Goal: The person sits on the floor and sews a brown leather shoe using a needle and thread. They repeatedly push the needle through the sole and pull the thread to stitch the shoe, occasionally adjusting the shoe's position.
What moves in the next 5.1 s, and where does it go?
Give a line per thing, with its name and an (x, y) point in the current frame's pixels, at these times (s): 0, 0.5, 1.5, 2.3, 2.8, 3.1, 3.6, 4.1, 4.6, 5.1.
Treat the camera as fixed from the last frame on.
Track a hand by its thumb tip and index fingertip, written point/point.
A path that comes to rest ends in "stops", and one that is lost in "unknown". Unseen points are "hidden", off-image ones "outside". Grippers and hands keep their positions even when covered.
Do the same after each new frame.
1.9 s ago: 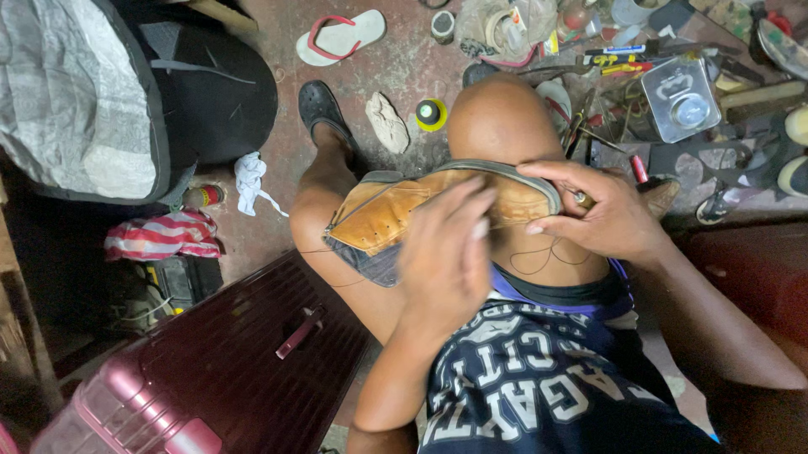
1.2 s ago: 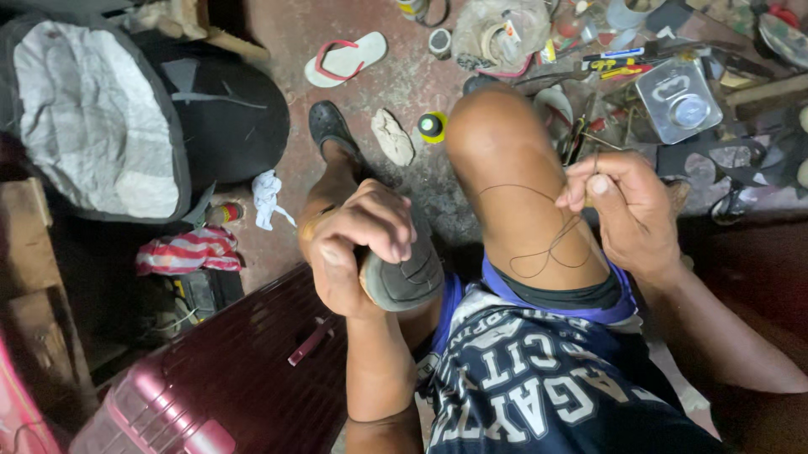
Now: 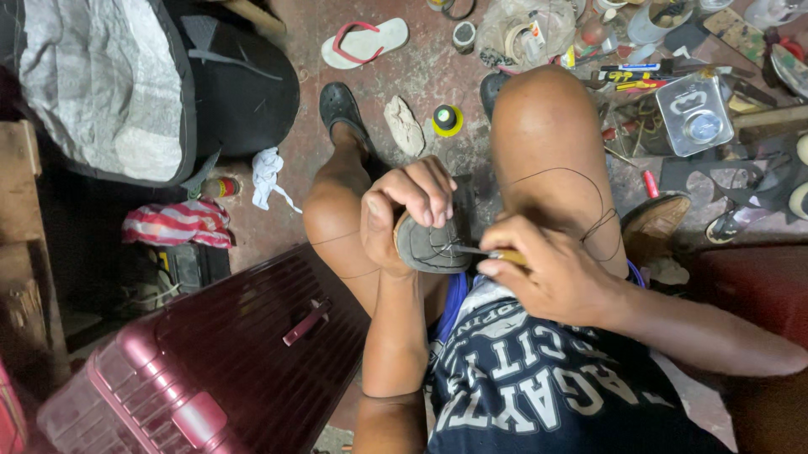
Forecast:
brown leather boot: (429, 233) (432, 226) (432, 196) (436, 202) (460, 204) (448, 206) (450, 196) (459, 203) (471, 210) (482, 210)
wooden-handled sewing awl: (502, 255) (499, 263) (577, 248) (586, 237) (612, 246) (622, 253) (664, 198) stops
black sewing thread: (587, 217) (587, 217) (587, 217) (587, 217) (587, 217) (587, 217) (417, 239) (298, 254) (336, 219) (376, 234)
left hand: (366, 198)/(423, 221) (406, 202)/(450, 224) (576, 200)/(561, 195) (560, 252)/(559, 184) (413, 219)/(391, 197) (364, 244)/(347, 221) (380, 244)/(367, 239) (396, 251)/(377, 240) (377, 261)/(365, 259) (452, 248)/(443, 233)
right hand: (487, 265)/(490, 242) (489, 272)/(462, 248) (594, 262)/(565, 229) (586, 242)/(588, 236) (594, 233)/(603, 228) (585, 267)/(591, 197) (412, 236)/(402, 221) (504, 234)/(545, 251) (496, 245)/(528, 244) (504, 245)/(528, 242)

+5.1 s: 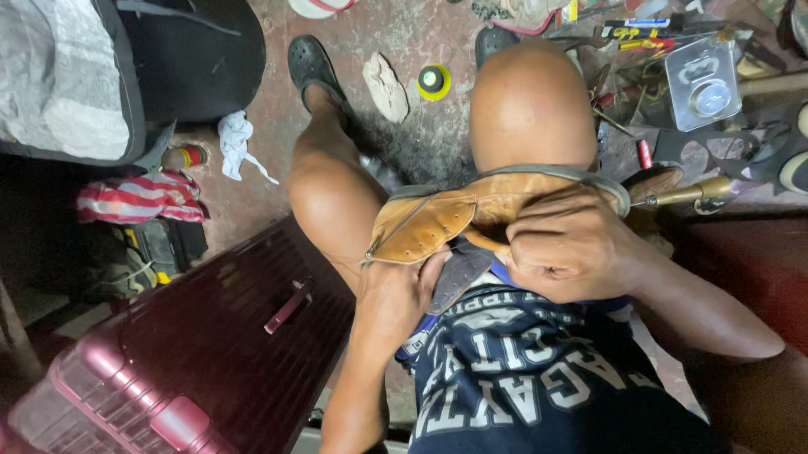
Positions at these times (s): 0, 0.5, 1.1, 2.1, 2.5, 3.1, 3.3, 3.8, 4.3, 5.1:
brown leather boot: (482, 217) (477, 216) (471, 228) (465, 238) (470, 240) (466, 238) (463, 236) (457, 231) (460, 235) (460, 227)
wooden-handled sewing awl: (684, 194) (684, 194) (684, 194) (617, 236) (606, 237) (587, 238) (581, 238) (567, 239) (614, 233) (651, 233)
black sewing thread: (366, 262) (355, 262) hidden (542, 265) (554, 268) (545, 263) (543, 261) (538, 258) (541, 260) (351, 280)
left hand: (447, 255)/(438, 238) (417, 312)/(416, 306) (441, 264)/(437, 265) (464, 233)/(463, 223) (467, 231)/(467, 217) (463, 232)/(463, 214) (460, 231)/(459, 211) (463, 232)/(463, 209) (453, 251)/(454, 225) (378, 312)/(376, 301)
right hand: (506, 259)/(534, 259) (486, 283)/(503, 276) (489, 306)/(494, 290) (627, 246)/(638, 240) (613, 249)/(616, 238) (608, 250)/(600, 237) (616, 259)/(598, 236) (573, 248)/(589, 242) (594, 241)/(614, 225) (476, 268)/(474, 258)

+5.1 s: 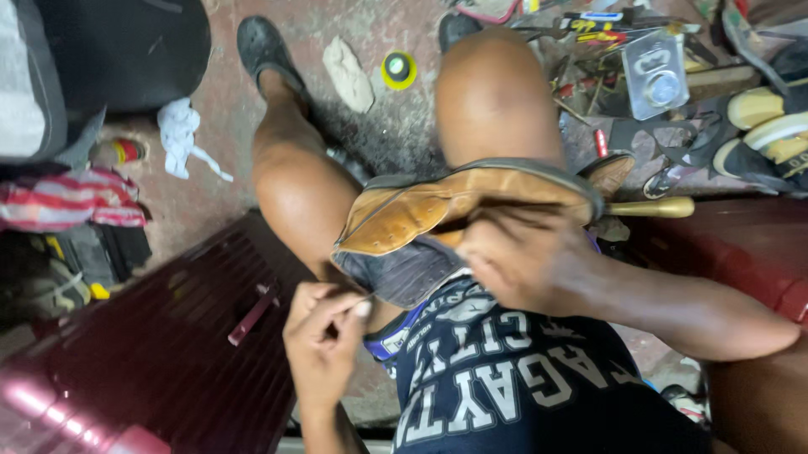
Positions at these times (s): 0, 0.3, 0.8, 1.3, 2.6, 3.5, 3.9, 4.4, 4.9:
brown leather boot: (452, 212) (463, 218) (470, 216) (474, 211) (451, 224) (443, 214) (447, 217) (443, 220) (439, 215)
wooden-handled sewing awl: (649, 208) (649, 208) (649, 208) (649, 208) (602, 224) (573, 224) (581, 227) hidden hidden
black sewing thread: (331, 275) (328, 272) (328, 262) (343, 255) (520, 252) (514, 240) stops
left hand: (364, 308)/(361, 296) (302, 305)/(283, 293) (426, 275)/(421, 263) (408, 307)/(409, 301) (442, 203)/(441, 189) (446, 205)/(446, 192) stops
right hand: (470, 255)/(468, 245) (488, 252)/(492, 248) (487, 256)/(494, 250) (482, 261)/(486, 254) (608, 238)/(606, 208) (590, 236)/(583, 219) (582, 244)/(589, 224) (589, 240)/(582, 218) (585, 240)/(582, 227)

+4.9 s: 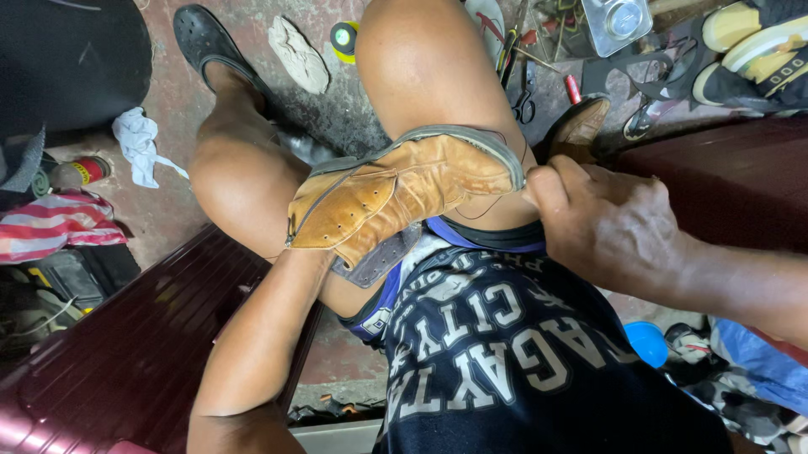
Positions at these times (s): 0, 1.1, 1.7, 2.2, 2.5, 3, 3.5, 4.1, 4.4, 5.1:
brown leather boot: (399, 195) (403, 201) (397, 194) (404, 198) (503, 169) stops
wooden-handled sewing awl: hidden (575, 165) (583, 148) (622, 129) hidden hidden hidden hidden hidden hidden
black sewing thread: (482, 209) (519, 204) (526, 193) (546, 166) (556, 170) (560, 177) (565, 173) (536, 176) (519, 180) (557, 202)
left hand: (408, 189)/(409, 174) (388, 195)/(390, 180) (384, 200)/(386, 184) (328, 276)/(317, 266) (441, 240)/(428, 225) (558, 179)/(554, 176) (595, 219)/(574, 170) (510, 172)/(502, 147) (476, 165)/(479, 126) (594, 227)/(600, 124)
right hand: (551, 199)/(547, 186) (545, 184)/(598, 162) (541, 183)/(607, 149) (606, 143)/(646, 123) (595, 177)/(639, 149) (568, 187)/(585, 172) (574, 189)/(601, 175) (555, 209)/(538, 184) (521, 212)/(525, 198) (561, 219)/(556, 199)

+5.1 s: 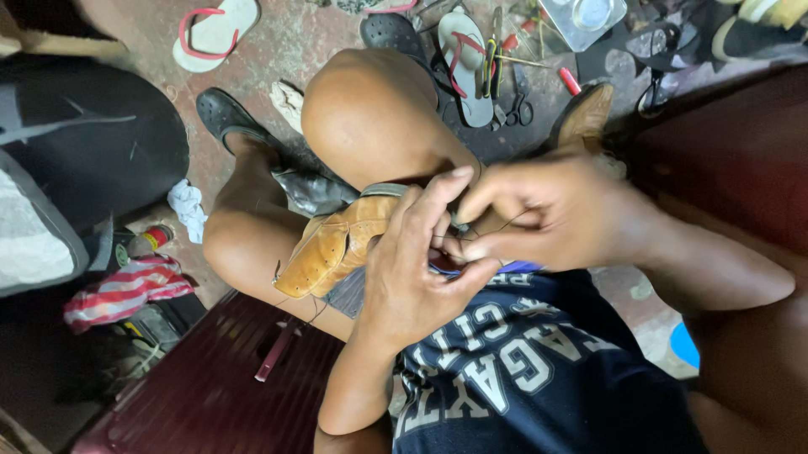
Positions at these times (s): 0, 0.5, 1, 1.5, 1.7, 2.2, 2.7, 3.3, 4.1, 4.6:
wooden-handled sewing awl: hidden hidden hidden (504, 195) (537, 203) (511, 167) (511, 167) (508, 170) (510, 179) (507, 195)
black sewing thread: (461, 237) (476, 244) (475, 235) (478, 208) (473, 217) (524, 188) (522, 190) (287, 297) (528, 194) (498, 216)
left hand: (503, 253)/(460, 172) (502, 256)/(437, 166) (498, 250)/(434, 160) (405, 258)/(382, 243) (274, 328)/(242, 314) (342, 313)/(335, 311) (341, 288)/(326, 289) (220, 323)/(229, 350) (347, 280)/(343, 270) (341, 277)/(327, 299)
right hand: (474, 249)/(470, 230) (490, 190)/(477, 177) (543, 153)/(530, 116) (521, 215)/(493, 173) (511, 240)/(489, 170) (481, 204)/(464, 153) (478, 202)/(467, 155) (478, 193)/(475, 149) (474, 205)/(470, 153) (471, 226)/(464, 174)

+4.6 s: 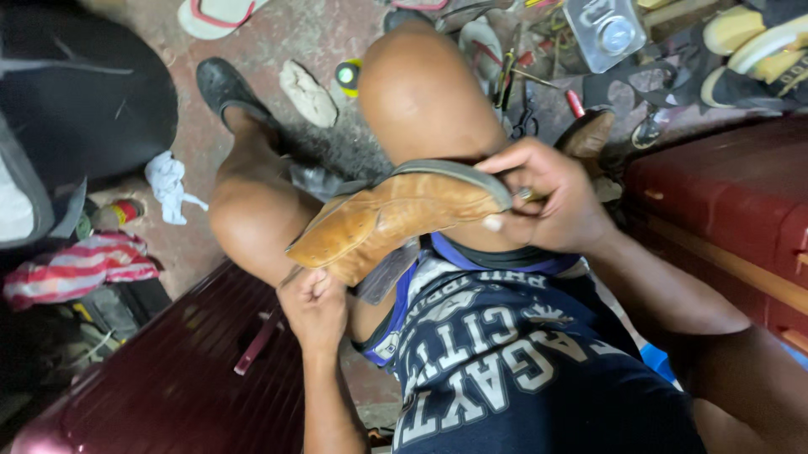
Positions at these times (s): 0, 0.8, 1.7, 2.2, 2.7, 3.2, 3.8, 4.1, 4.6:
brown leather boot: (391, 221) (378, 224) (383, 224) (390, 223) (395, 210) (394, 212) (394, 242) (369, 261) (346, 348)
wooden-handled sewing awl: (528, 195) (553, 201) (501, 201) (517, 186) (559, 192) (565, 183) (571, 174) (574, 170) (505, 296)
black sewing thread: (511, 217) (505, 229) (497, 238) (515, 227) (577, 187) (521, 150) (508, 174) (502, 187) (499, 228)
left hand: (339, 267)/(323, 288) (335, 257)/(332, 250) (352, 267)/(351, 262) (332, 284)/(325, 284) (494, 232)/(454, 164) (494, 226)/(456, 168) (289, 304)/(262, 283) (467, 219)/(461, 224) (288, 347)/(346, 325)
right hand: (488, 222)/(487, 170) (500, 236)/(489, 150) (469, 246)/(461, 193) (477, 235)/(467, 186) (560, 163)/(550, 184) (490, 137)/(505, 161) (605, 125)/(584, 106) (571, 181)/(560, 148) (473, 291)/(452, 287)

